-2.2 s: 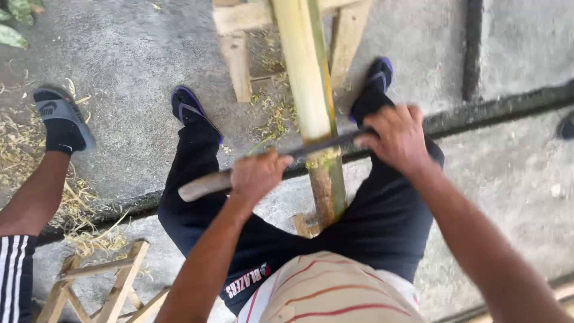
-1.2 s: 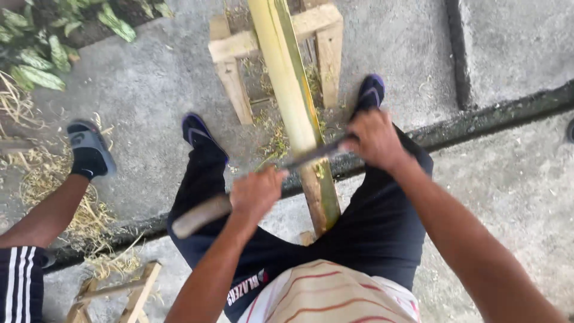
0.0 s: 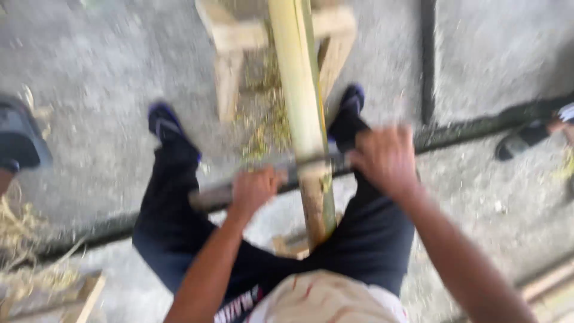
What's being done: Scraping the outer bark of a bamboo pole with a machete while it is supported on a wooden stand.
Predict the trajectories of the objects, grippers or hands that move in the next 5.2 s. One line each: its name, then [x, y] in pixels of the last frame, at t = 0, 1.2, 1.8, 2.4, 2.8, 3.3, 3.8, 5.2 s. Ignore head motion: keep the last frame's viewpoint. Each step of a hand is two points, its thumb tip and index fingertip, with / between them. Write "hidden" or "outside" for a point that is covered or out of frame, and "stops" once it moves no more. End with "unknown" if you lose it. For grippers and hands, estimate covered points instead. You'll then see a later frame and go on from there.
machete with wooden handle: [294, 175] [295, 190] [275, 96] [270, 107] [265, 65] [261, 62] [254, 21] [268, 90]
left hand: [281, 171]/[266, 177] [293, 173]/[278, 179] [252, 115]/[235, 113] [233, 82]/[219, 73] [227, 73]/[214, 71] [220, 64]/[207, 58] [217, 34]/[201, 36] [231, 93]/[210, 101]
right hand: [347, 156]/[359, 137] [354, 158]/[365, 141] [356, 79]/[370, 67] [360, 44]/[353, 31] [355, 43]/[348, 32] [352, 34]/[342, 20] [351, 6]/outside [361, 63]/[350, 39]

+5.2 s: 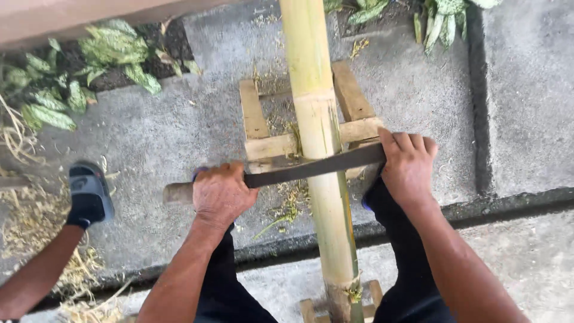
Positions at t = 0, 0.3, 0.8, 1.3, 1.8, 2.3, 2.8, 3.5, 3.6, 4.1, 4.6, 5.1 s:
machete with wooden handle: [291, 173] [286, 183] [286, 155] [288, 152] [284, 170] [285, 131] [289, 153] [289, 129] [288, 151] [288, 143] [290, 139] [299, 90]
left hand: [256, 173]/[235, 181] [260, 187]/[237, 184] [268, 181]/[234, 174] [269, 169]/[236, 165] [268, 165]/[235, 160] [268, 155]/[233, 158] [265, 158]/[235, 158] [270, 145]/[235, 140] [270, 148]/[237, 141] [277, 141]/[236, 138] [295, 142]/[249, 143] [273, 132]/[239, 130]
right hand: [392, 149]/[380, 126] [389, 156]/[377, 133] [389, 137]/[378, 128] [391, 127]/[378, 117] [389, 130]/[379, 114] [386, 119]/[377, 103] [392, 124]/[381, 107] [395, 110]/[384, 91] [395, 116]/[384, 98] [395, 105]/[383, 88] [394, 103]/[380, 83] [397, 73]/[390, 48]

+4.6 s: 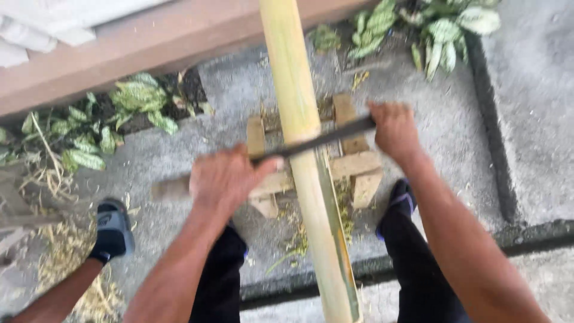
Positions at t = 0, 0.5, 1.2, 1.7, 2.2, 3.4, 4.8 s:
machete with wooden handle: [282, 153] [286, 107] [240, 202] [273, 178] [269, 150] [274, 176] [291, 243]
left hand: [282, 157]/[241, 160] [264, 148]/[234, 148] [252, 261]/[261, 263] [263, 209]/[262, 221] [258, 166]/[249, 170] [260, 181]/[248, 185] [286, 258]/[273, 254]
right hand: [385, 111]/[369, 93] [380, 84]/[371, 62] [303, 256]/[299, 233] [319, 161]/[306, 138] [338, 122]/[350, 102] [343, 145]/[359, 131] [362, 249]/[382, 230]

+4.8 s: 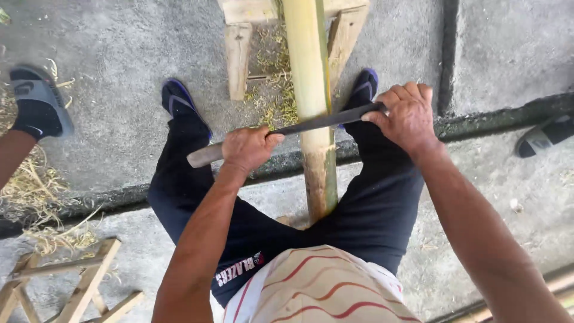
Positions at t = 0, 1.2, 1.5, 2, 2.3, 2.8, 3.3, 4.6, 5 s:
machete with wooden handle: [291, 129] [295, 142] [300, 149] [305, 135] [306, 124] [209, 139] [198, 148] [179, 152] [192, 165]
left hand: [286, 142]/[268, 147] [288, 146]/[269, 150] [289, 149]/[269, 150] [301, 146]/[280, 146] [293, 148]/[275, 153] [227, 183]/[230, 194] [218, 178]/[223, 188] [189, 188]/[194, 195] [202, 186]/[204, 195]
right hand: [363, 129]/[381, 115] [366, 131]/[382, 115] [365, 136]/[379, 119] [368, 126]/[379, 111] [378, 114]/[395, 90] [328, 160]/[331, 156] [339, 145]/[352, 122] outside [284, 150]/[278, 149]

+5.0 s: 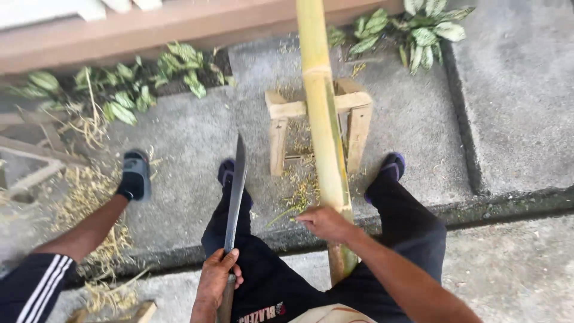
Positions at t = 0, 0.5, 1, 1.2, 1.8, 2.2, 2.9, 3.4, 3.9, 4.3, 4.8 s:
machete with wooden handle: [231, 229] [246, 235] [250, 238] [252, 236] [251, 242] [243, 227] [240, 239] [244, 237] [246, 232] [249, 237] [252, 230]
long bamboo pole: [324, 121] [324, 121] [324, 121] [324, 121] [324, 121] [324, 121] [324, 121] [324, 121] [324, 121] [324, 121] [346, 135]
left hand: [236, 248]/[237, 257] [253, 248]/[250, 256] [259, 248]/[254, 255] [261, 246]/[258, 253] [260, 253]/[258, 258] [253, 245]/[251, 250] [249, 251]/[246, 256] [255, 250]/[253, 257] [255, 246]/[253, 252] [259, 248]/[258, 253] [257, 238]/[255, 239]
right hand: [309, 221]/[303, 221] [368, 217]/[370, 200] [372, 208]/[367, 199] [373, 206]/[367, 199] [368, 209]/[364, 198] [356, 204]/[349, 199] [363, 195]/[358, 198] [366, 210]/[367, 201] [359, 220]/[359, 217] [362, 195]/[361, 185] [356, 204]/[361, 191]

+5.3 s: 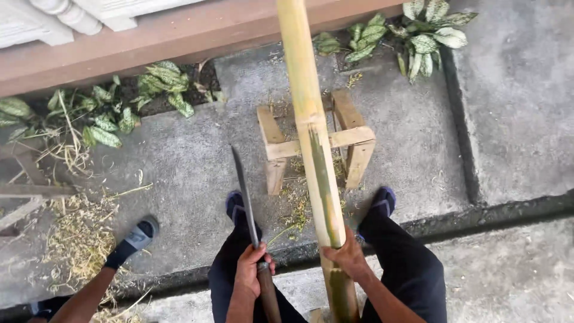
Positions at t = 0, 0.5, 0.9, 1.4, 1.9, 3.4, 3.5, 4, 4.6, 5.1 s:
machete with wooden handle: [254, 235] [249, 227] [248, 248] [296, 223] [324, 229] [287, 148] [289, 156] [312, 252] [298, 183] [293, 146]
left hand: [264, 244]/[265, 246] [256, 231]/[259, 236] [256, 251]/[262, 256] [300, 238]/[303, 250] [327, 234]/[311, 237] [290, 151]/[275, 159] [290, 160]/[275, 168] [314, 255]/[296, 260] [297, 186]/[286, 192] [293, 154]/[281, 161]
right hand: [321, 248]/[338, 223] [324, 247]/[334, 226] [354, 242]/[359, 224] [373, 262]/[370, 245] [377, 202]/[379, 170] [339, 132]/[351, 120] [339, 142]/[353, 127] [363, 239]/[376, 221] [348, 166]/[364, 154] [342, 128]/[358, 110]

